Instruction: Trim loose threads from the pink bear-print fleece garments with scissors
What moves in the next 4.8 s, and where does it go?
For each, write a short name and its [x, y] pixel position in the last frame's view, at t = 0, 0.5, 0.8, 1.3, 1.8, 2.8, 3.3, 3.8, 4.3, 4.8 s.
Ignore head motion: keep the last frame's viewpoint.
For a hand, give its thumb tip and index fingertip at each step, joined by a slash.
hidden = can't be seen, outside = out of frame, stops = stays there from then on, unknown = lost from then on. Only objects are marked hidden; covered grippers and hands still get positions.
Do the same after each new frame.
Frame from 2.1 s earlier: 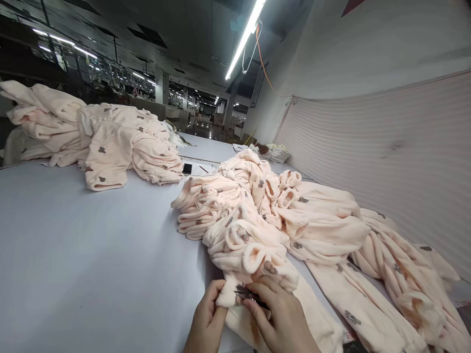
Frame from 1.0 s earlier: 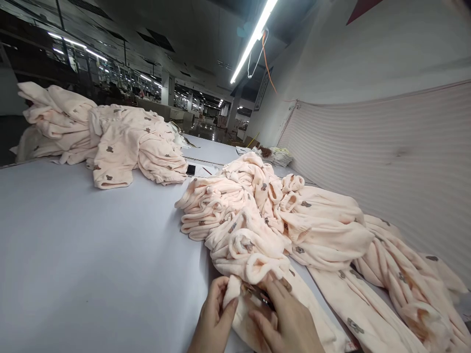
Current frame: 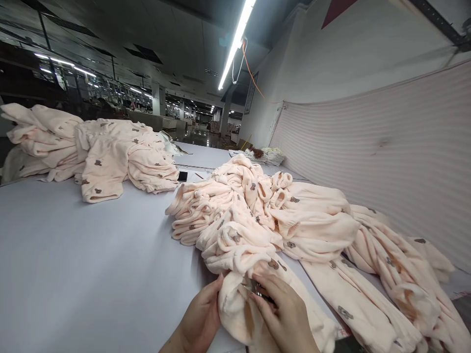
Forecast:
black thread snips: [262, 292] [253, 313] [252, 317] [269, 304] [272, 304] [304, 329] [278, 343] [282, 290] [267, 299] [262, 296]
stack of pink bear-print fleece garments: [228, 240] [231, 243] [233, 243] [237, 244] [239, 244] [244, 248] [227, 250] [212, 251] [210, 249] [208, 249]
left hand: [222, 272]/[239, 266] [225, 272]/[245, 269] [227, 273]/[247, 267] [231, 274]/[249, 269] [233, 276]/[250, 271] [231, 263]/[228, 260] [203, 271]/[201, 272] [241, 315]/[235, 294] [247, 294]/[248, 289] [244, 295]/[246, 288]
right hand: [257, 290]/[252, 275] [255, 316]/[248, 297] [259, 319]/[251, 302] [263, 306]/[257, 296] [265, 305]/[259, 296] [289, 317]/[287, 335] [274, 348]/[268, 344] [273, 289]/[265, 286] [266, 306]/[260, 293] [260, 299]/[254, 291]

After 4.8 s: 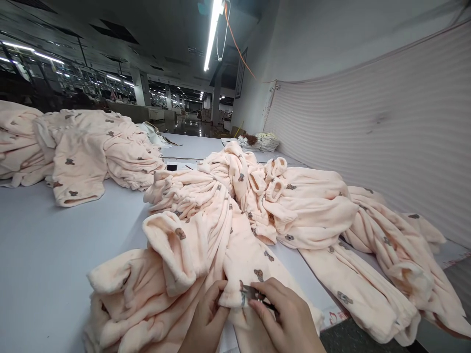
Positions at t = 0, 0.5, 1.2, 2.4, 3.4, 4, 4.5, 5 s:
black thread snips: [257, 296] [262, 296] [262, 278] [265, 296] [292, 311] [293, 299] [284, 315] [286, 300]
left hand: [236, 298]/[239, 289] [235, 295]/[238, 286] [235, 285]/[250, 291] [238, 275]/[253, 269] [241, 264]/[244, 259] [279, 343]/[277, 327] [253, 311]/[261, 304] [264, 306]/[266, 307]
right hand: [254, 299]/[249, 290] [256, 297]/[251, 288] [268, 286]/[262, 282] [262, 302]/[255, 293] [280, 322]/[276, 301] [288, 296]/[280, 303] [283, 318]/[274, 305] [296, 313]/[282, 298]

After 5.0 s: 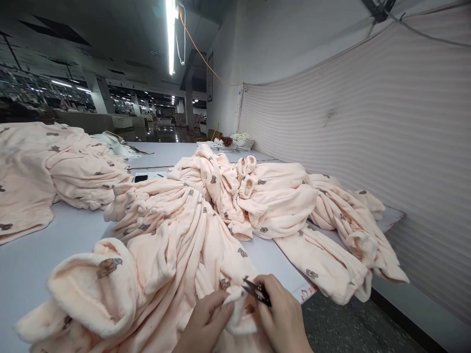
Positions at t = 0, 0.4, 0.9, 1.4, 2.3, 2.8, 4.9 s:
black thread snips: [257, 291] [247, 295] [252, 297] [259, 315] [253, 315] [245, 311] [204, 227]
stack of pink bear-print fleece garments: [168, 260] [166, 258] [164, 262] [160, 264] [159, 261] [152, 261] [61, 232]
bundle of pink bear-print fleece garments: [217, 180] [217, 180] [217, 180] [217, 180] [217, 180] [217, 180] [207, 211]
left hand: [233, 302]/[237, 303] [223, 286]/[237, 283] [225, 292]/[232, 304] [200, 266]/[205, 261] [218, 315]/[221, 321] [212, 319]/[217, 306] [161, 249]/[168, 240]
right hand: [267, 301]/[254, 290] [247, 297]/[238, 288] [245, 297]/[238, 286] [246, 327]/[243, 314] [250, 318]/[243, 311] [242, 319]/[240, 307] [203, 229]/[197, 220]

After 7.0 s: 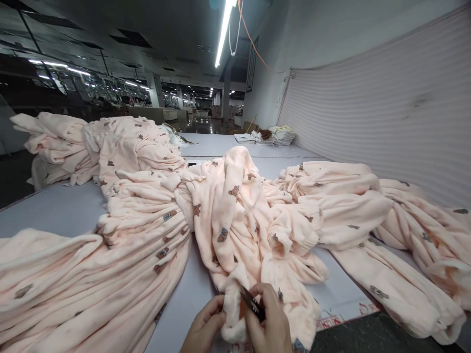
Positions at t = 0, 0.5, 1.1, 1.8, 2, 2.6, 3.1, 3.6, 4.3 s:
black thread snips: [252, 302] [251, 309] [258, 301] [269, 306] [281, 296] [276, 284] [254, 265] [241, 267] [229, 265]
bundle of pink bear-print fleece garments: [243, 226] [240, 227] [239, 227] [233, 222] [236, 222] [236, 222] [230, 219] [226, 218] [225, 215]
left hand: [228, 314]/[235, 301] [223, 303]/[240, 291] [221, 299]/[241, 297] [197, 310]/[191, 316] [212, 318]/[220, 307] [242, 287]/[245, 281] [223, 271]/[234, 265] [212, 262]/[227, 261] [211, 254]/[216, 253]
right hand: [247, 302]/[248, 303] [249, 313]/[241, 298] [248, 301]/[244, 291] [265, 312]/[262, 291] [286, 304]/[279, 292] [266, 280]/[268, 291] [255, 268]/[252, 268] [238, 269]/[233, 261] [232, 268]/[229, 259]

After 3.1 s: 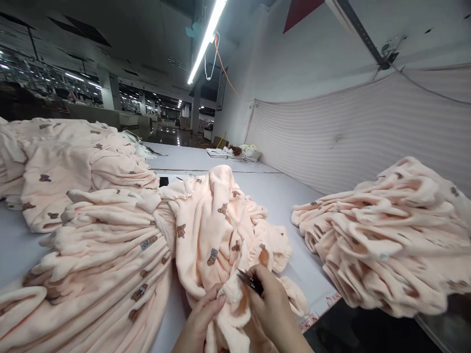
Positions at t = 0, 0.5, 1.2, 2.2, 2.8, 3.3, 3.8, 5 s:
black thread snips: [251, 281] [241, 287] [230, 286] [276, 319] [303, 344] outside [291, 317] [300, 328]
bundle of pink bear-print fleece garments: [224, 238] [222, 238] [220, 234] [236, 243] [242, 248] [238, 248] stops
left hand: [226, 294]/[235, 285] [215, 288]/[227, 283] [211, 279]/[214, 277] [230, 320]/[237, 319] [231, 322]/[234, 325] [233, 313]/[220, 314] outside/[258, 341] [259, 334]/[260, 314]
right hand: [252, 284]/[250, 285] [239, 289]/[232, 282] [234, 290]/[228, 281] [277, 325]/[267, 313] outside/[283, 328] outside/[275, 349] [283, 319]/[275, 331] [297, 333]/[287, 314]

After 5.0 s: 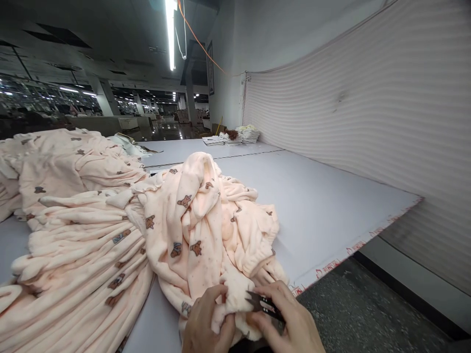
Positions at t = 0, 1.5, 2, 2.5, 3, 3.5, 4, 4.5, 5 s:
black thread snips: [265, 305] [266, 248] [279, 254] [255, 267] [261, 255] [260, 267] [287, 272] [271, 279] [260, 265]
right hand: [261, 310]/[253, 292] [269, 252]/[262, 246] [269, 253]/[267, 251] [259, 272]/[252, 262] [260, 256]/[258, 256] [260, 266]/[253, 260] [272, 271]/[271, 269] [269, 282]/[263, 274] [256, 264]/[253, 266]

